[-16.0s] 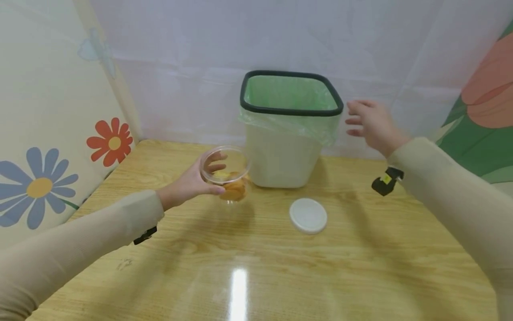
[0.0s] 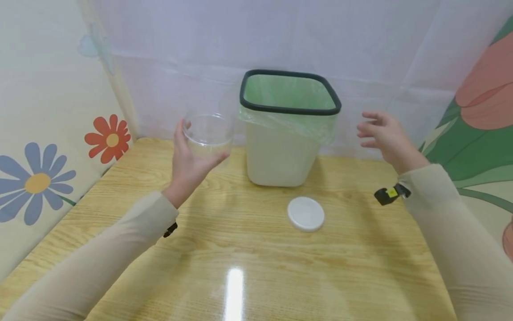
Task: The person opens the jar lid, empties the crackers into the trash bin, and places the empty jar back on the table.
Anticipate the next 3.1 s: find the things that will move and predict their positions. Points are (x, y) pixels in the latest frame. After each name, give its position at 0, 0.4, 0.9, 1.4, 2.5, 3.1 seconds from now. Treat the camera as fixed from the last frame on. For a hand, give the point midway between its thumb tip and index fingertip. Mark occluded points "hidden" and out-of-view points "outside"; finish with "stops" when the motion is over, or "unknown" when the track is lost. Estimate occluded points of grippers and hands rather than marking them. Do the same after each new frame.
clear plastic jar: (209, 137) (210, 145) (216, 153) (221, 164) (227, 178) (230, 184)
left hand: (198, 135) (198, 142) (203, 149) (206, 157) (215, 173) (219, 180)
right hand: (351, 117) (352, 120) (352, 125) (351, 131) (348, 142) (349, 151)

